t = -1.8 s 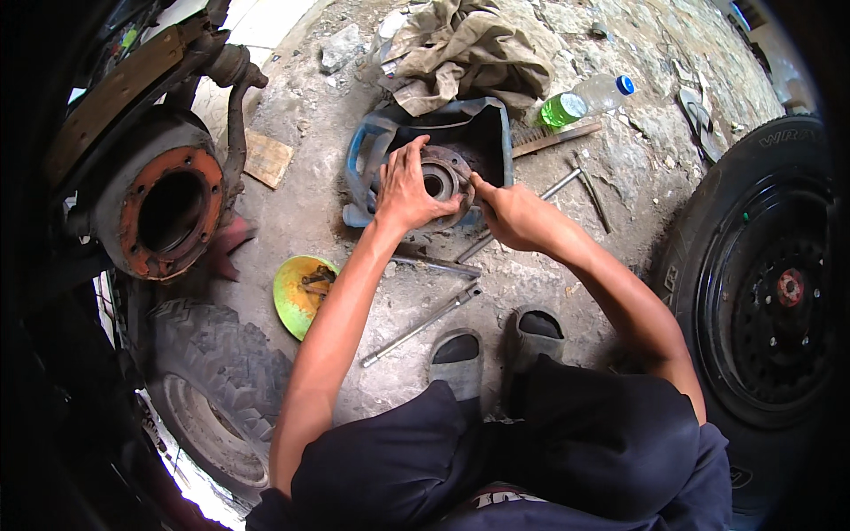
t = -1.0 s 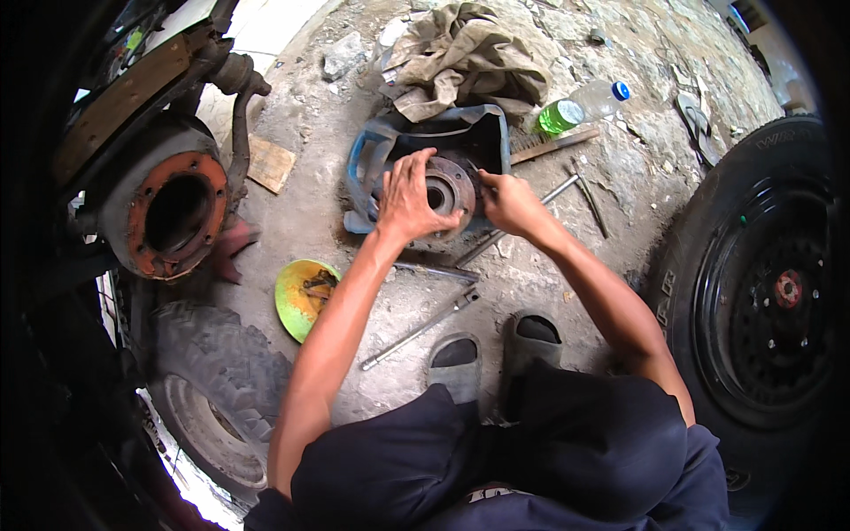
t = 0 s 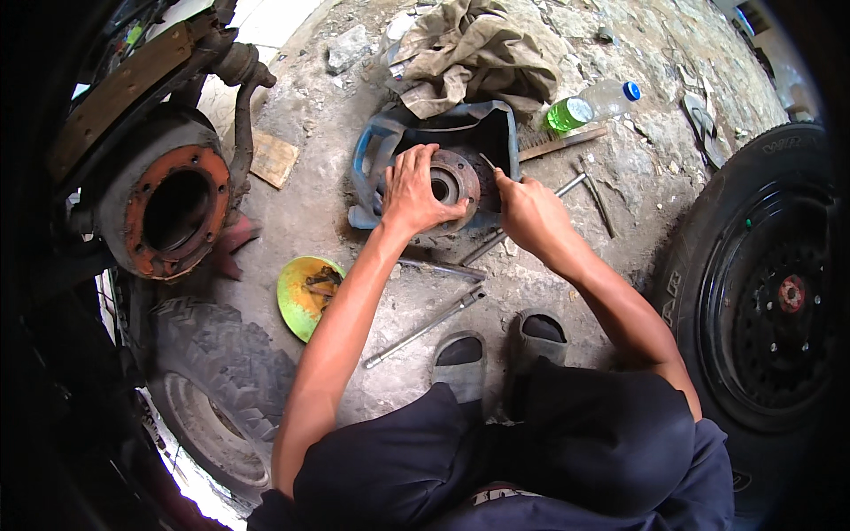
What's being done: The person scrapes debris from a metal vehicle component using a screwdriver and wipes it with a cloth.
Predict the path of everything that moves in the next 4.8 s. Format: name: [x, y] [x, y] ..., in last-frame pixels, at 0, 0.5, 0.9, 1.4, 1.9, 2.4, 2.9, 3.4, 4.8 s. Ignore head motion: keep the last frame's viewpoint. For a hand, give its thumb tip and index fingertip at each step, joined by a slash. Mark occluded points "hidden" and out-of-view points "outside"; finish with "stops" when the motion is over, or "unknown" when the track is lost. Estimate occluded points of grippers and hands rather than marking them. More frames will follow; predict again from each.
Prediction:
dark-handled screwdriver: [499, 177] [490, 190] [492, 185] [472, 204] [472, 177] [471, 191] [475, 189] [484, 187] [466, 188]
right hand: [509, 204]/[496, 175] [505, 217]/[494, 188] [503, 217]/[491, 183] [497, 232]/[482, 198] [488, 204]/[475, 177] [487, 207]/[478, 192] [486, 204]/[473, 187] [492, 201]/[483, 180] [483, 204]/[473, 190]

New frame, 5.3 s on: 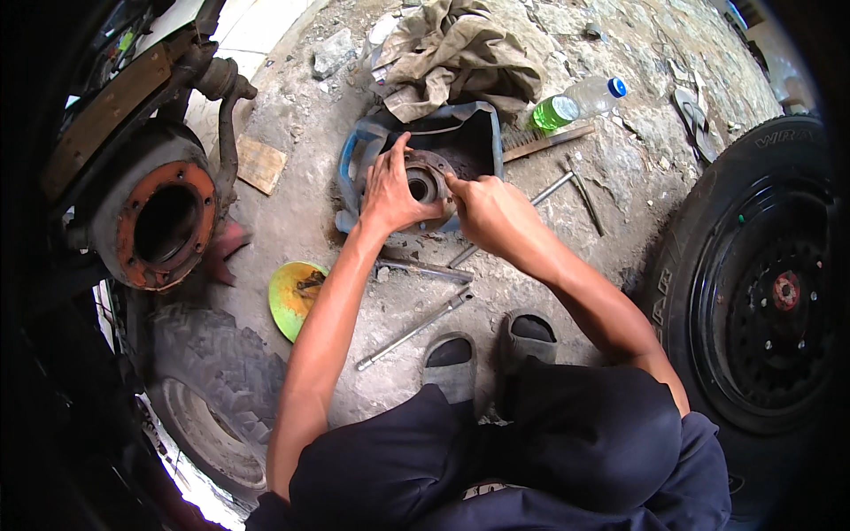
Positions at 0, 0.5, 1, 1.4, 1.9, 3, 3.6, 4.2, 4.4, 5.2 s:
dark-handled screwdriver: [452, 182] [457, 183] [472, 176] [451, 177] [445, 169] [477, 195] [469, 177] stops
left hand: [444, 203]/[404, 131] [443, 205]/[407, 133] [446, 206]/[412, 134] [446, 206]/[407, 133] [442, 201]/[399, 131] [443, 202]/[411, 141] [449, 180]/[417, 151] [449, 180]/[417, 151] [450, 176]/[417, 153] [447, 170]/[416, 155]
right hand: [465, 201]/[460, 188] [472, 201]/[466, 188] [476, 194]/[476, 187] [464, 204]/[464, 195] [458, 194]/[457, 180] [471, 200]/[472, 189] [464, 184]/[466, 173] [474, 186]/[476, 177] [472, 188]/[476, 177] [470, 190]/[473, 183]

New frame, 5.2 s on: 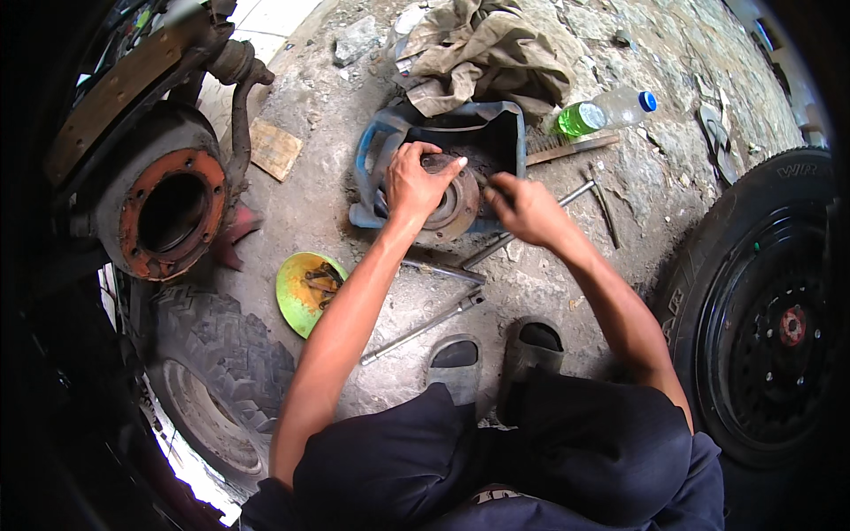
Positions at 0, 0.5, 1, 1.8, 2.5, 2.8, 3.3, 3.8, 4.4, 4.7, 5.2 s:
dark-handled screwdriver: [491, 187] [496, 192] [480, 212] [480, 222] [565, 221] [569, 255] [527, 260] stops
thin dark metal scraper blade: [607, 212] [607, 212] [607, 212] [607, 212] [607, 212] [607, 212] [606, 203] [552, 191] [508, 217] [511, 228] [517, 233]
left hand: [467, 171]/[435, 152] [470, 195]/[434, 145] [465, 179]/[432, 150] [464, 181]/[426, 150] [463, 171]/[421, 134] [471, 194]/[404, 142] [461, 206]/[423, 134] [466, 216]/[425, 139] [464, 235]/[440, 143] [466, 229]/[430, 144] [466, 226]/[428, 143]
right hand: [488, 194]/[492, 186] [501, 190]/[497, 167] [484, 203]/[476, 180] [484, 206]/[477, 182] [534, 181]/[550, 179] [528, 208]/[547, 211] [592, 172]/[607, 175] [526, 171]/[526, 156] [511, 218]/[491, 189] [515, 235]/[492, 204] [513, 239]/[494, 209]

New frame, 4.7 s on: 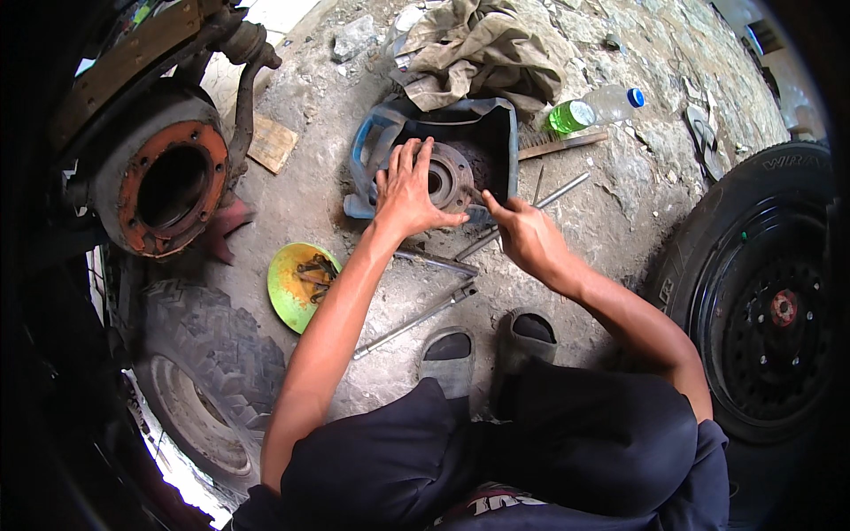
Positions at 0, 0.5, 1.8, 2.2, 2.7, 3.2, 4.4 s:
thin dark metal scraper blade: [507, 212] [513, 218] [519, 193] [521, 196] [521, 211] [526, 204] [518, 205]
right hand: [508, 226]/[486, 195] [506, 230]/[488, 200] [512, 200]/[483, 170] [515, 208]/[484, 178] [515, 222]/[481, 196] [516, 215]/[483, 188] [511, 216]/[484, 188]

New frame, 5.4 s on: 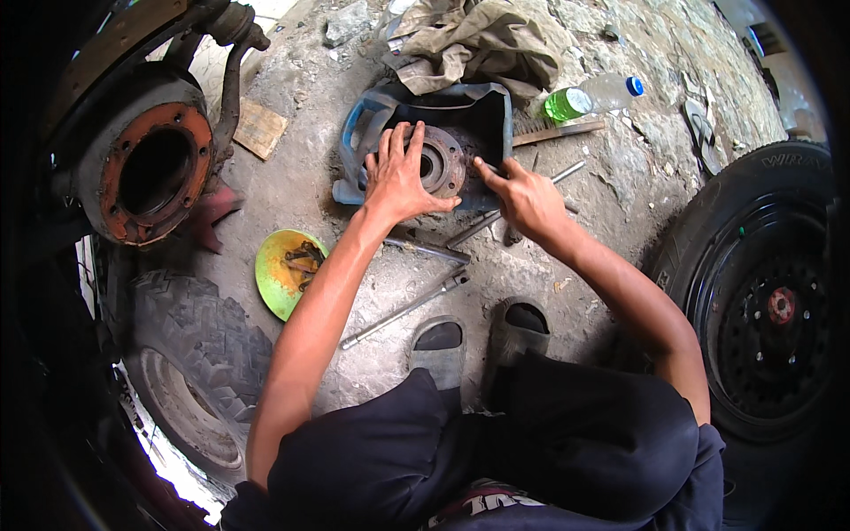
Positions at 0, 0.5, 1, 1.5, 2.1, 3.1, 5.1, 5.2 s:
thin dark metal scraper blade: [518, 183] [518, 186] [518, 189] [520, 197] [519, 185] [518, 202] [518, 201] [518, 195]

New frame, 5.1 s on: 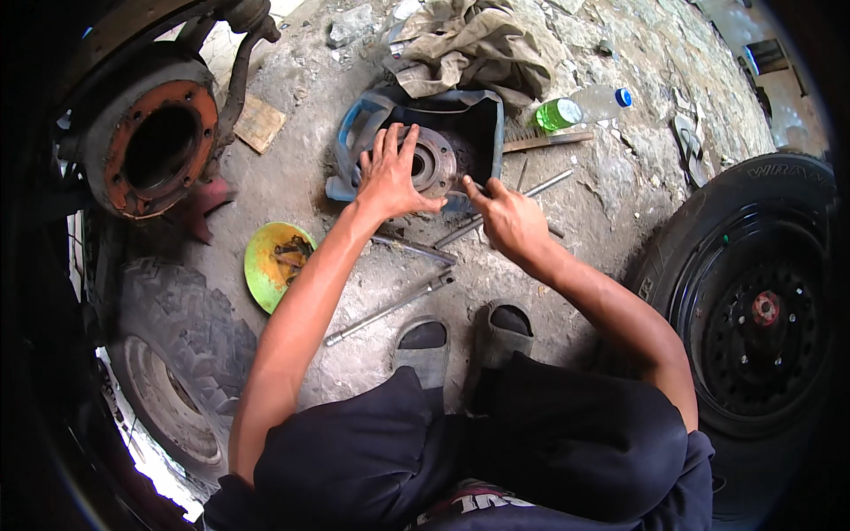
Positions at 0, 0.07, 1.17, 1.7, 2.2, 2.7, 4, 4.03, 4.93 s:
thin dark metal scraper blade: [506, 204] [506, 198] [498, 177] [579, 177] [561, 151] stops
blue-capped plastic bottle of green liquid: [582, 109] [582, 109] [582, 109] [582, 109] [579, 94] [499, 179] [571, 89] [573, 88] [583, 109]
right hand: [489, 207]/[469, 175] [488, 206]/[469, 173] [482, 185]/[464, 154] [558, 187]/[566, 167] [561, 86]/[591, 59] [493, 212]/[490, 162] [553, 71]/[589, 61] [551, 72]/[588, 62] [570, 113]/[602, 108]

